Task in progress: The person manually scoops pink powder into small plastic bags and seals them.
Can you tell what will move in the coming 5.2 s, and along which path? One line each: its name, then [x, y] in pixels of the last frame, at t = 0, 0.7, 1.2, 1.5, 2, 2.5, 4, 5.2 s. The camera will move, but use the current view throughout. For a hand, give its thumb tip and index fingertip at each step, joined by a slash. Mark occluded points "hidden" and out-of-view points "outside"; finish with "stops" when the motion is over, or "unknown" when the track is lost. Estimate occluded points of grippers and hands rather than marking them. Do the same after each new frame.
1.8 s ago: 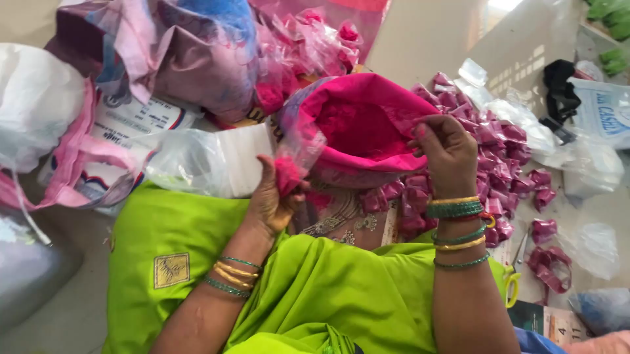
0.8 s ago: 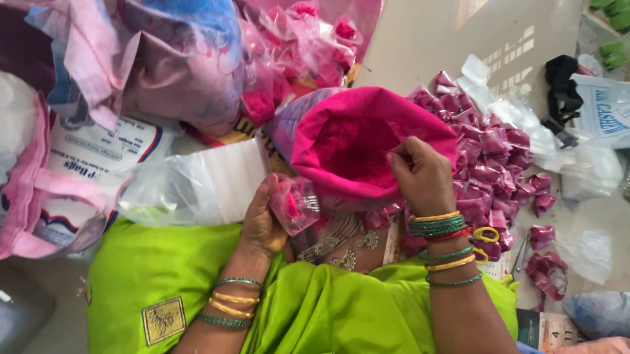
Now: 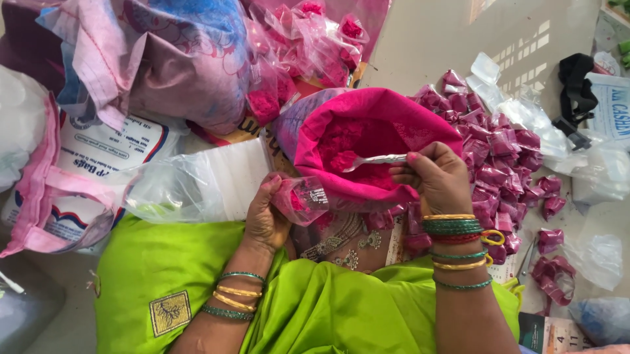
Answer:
metal spoon: [374, 160] [335, 180] [382, 148] [378, 153] [374, 159] [373, 153] hidden hidden
small clear plastic bag for pink powder: [300, 199] [297, 185] [291, 190] [273, 186] [297, 190] [301, 194] [275, 195] [370, 72]
left hand: [274, 179]/[281, 177] [259, 171]/[277, 172] [250, 169]/[278, 174] [252, 168]/[286, 180] [258, 165]/[287, 174] [258, 168]/[287, 177] [241, 169]/[277, 176] [253, 172]/[276, 171]
right hand: [414, 153]/[419, 157] [372, 178]/[377, 184] [436, 156]/[443, 168] [392, 144]/[401, 152] [390, 149]/[395, 153] [419, 144]/[423, 146] [354, 187]/[350, 168] [372, 62]/[379, 67]

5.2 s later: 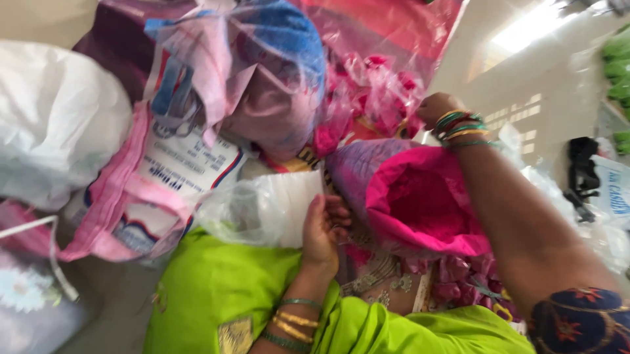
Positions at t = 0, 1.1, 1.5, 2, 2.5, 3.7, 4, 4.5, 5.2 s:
small clear plastic bag for pink powder: hidden hidden hidden hidden hidden [398, 216] [392, 211] [385, 213] [406, 218]
left hand: [316, 198]/[335, 200] [377, 231]/[376, 215] [367, 221]/[368, 212] [362, 209]/[367, 210] [355, 204]/[364, 203] [388, 222]/[389, 222] [382, 219]/[381, 218] [376, 209]/[374, 204] [355, 197]/[355, 195]
right hand: [418, 111]/[422, 115] [262, 207]/[265, 201] [257, 209]/[254, 194] [263, 199]/[261, 189] [266, 201]/[268, 197] [407, 225]/[401, 218] [401, 218]/[403, 211] [390, 226]/[395, 213] [386, 218]/[392, 220]

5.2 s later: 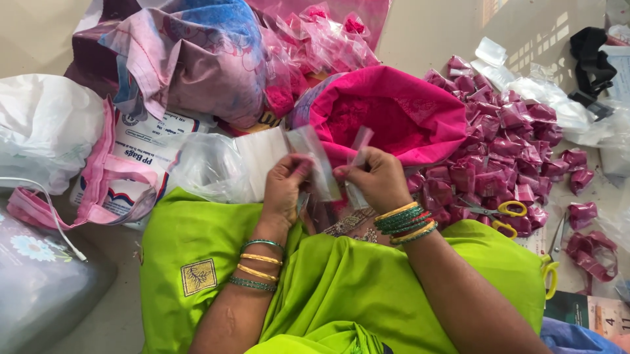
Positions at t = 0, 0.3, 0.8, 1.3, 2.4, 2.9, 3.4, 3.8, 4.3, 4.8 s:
small clear plastic bag for pink powder: [358, 169] [344, 173] [348, 200] [327, 207] [337, 201] [338, 201] [339, 192] [331, 193] [338, 200] [340, 196]
small empty clear plastic bag: [314, 163] [271, 154] stops
left hand: [308, 161]/[308, 160] [265, 166]/[248, 164] [321, 182]/[324, 184] [332, 198]/[324, 195] [339, 225]/[339, 166] [347, 213]/[352, 185] [344, 209]/[345, 177] [347, 212]/[343, 170] [354, 231]/[351, 169] [351, 217]/[350, 177]
right hand: [337, 174]/[345, 174] [347, 171]/[347, 169] [346, 195]/[350, 200] [339, 201]/[333, 193] [346, 235]/[346, 209] [351, 236]/[335, 212] [357, 206]/[352, 188] [342, 217]/[338, 210] [349, 233]/[342, 223] [360, 206]/[353, 185]

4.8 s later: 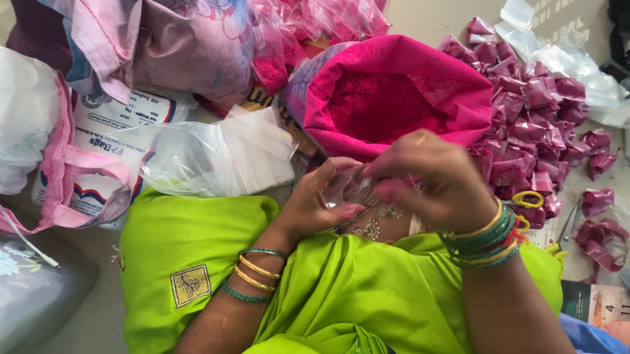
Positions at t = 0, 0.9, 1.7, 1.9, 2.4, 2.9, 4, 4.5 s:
metal spoon: hidden hidden hidden hidden [397, 120] [403, 113] [397, 112] [385, 126]
small clear plastic bag for pink powder: [346, 187] [346, 185] [343, 182] [342, 180] [334, 175] [328, 169] [325, 166] [321, 160]
left hand: [360, 210]/[358, 165] [360, 207]/[354, 163] [361, 207]/[353, 161] [359, 205]/[352, 160] [353, 195]/[339, 151] [349, 187]/[332, 147] [346, 183]/[328, 145] [331, 167]/[310, 133]
right hand: [376, 209]/[367, 185] [397, 114]/[388, 104] [407, 106]/[409, 101] [400, 112]/[400, 105] [422, 107]/[414, 106] [442, 101]/[435, 98] [443, 98]/[436, 95] [439, 106]/[428, 102]

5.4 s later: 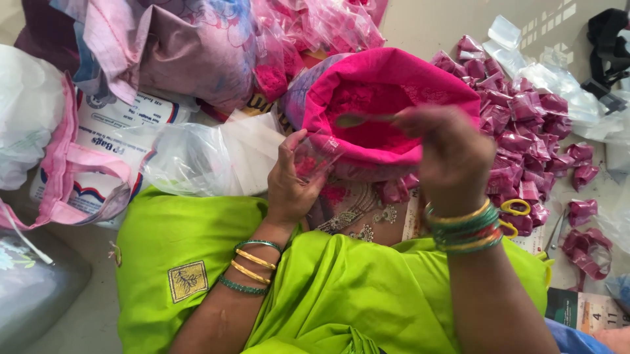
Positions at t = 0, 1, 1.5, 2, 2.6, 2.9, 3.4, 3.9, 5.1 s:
metal spoon: [368, 119] [381, 123] [387, 116] [372, 126] [351, 125] [360, 124] [370, 123] [378, 122] [329, 151]
right hand: [416, 134]/[395, 124] [407, 109]/[401, 107] [425, 101]/[417, 99] [413, 108]/[404, 103] [397, 132]/[382, 129] [407, 109]/[400, 100] [384, 124]/[377, 119] [412, 108]/[405, 105] [359, 164]/[343, 159]

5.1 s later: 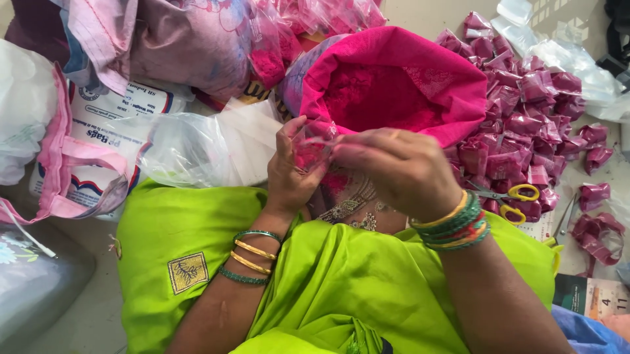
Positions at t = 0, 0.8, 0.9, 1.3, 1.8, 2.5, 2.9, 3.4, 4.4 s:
metal spoon: [327, 143] [363, 123] [366, 121] [376, 116] [384, 104] [327, 147] hidden hidden hidden
small clear plastic bag for pink powder: [313, 147] [313, 146] [313, 146] [311, 146] [314, 147] [312, 150] [312, 149] [309, 150] [337, 173]
left hand: [328, 157]/[301, 118] [328, 159]/[303, 119] [329, 158]/[301, 120] [328, 158]/[300, 119] [330, 159]/[301, 121] [332, 160]/[300, 120] [333, 161]/[297, 119] [334, 162]/[295, 122] [271, 147]/[327, 141]
right hand: [359, 156]/[342, 151] [382, 115]/[376, 105] [384, 114]/[376, 106] [403, 98]/[394, 97] [425, 90]/[417, 85] [362, 165]/[342, 157] [408, 116]/[394, 107] [371, 118]/[353, 100] [356, 207]/[351, 196]

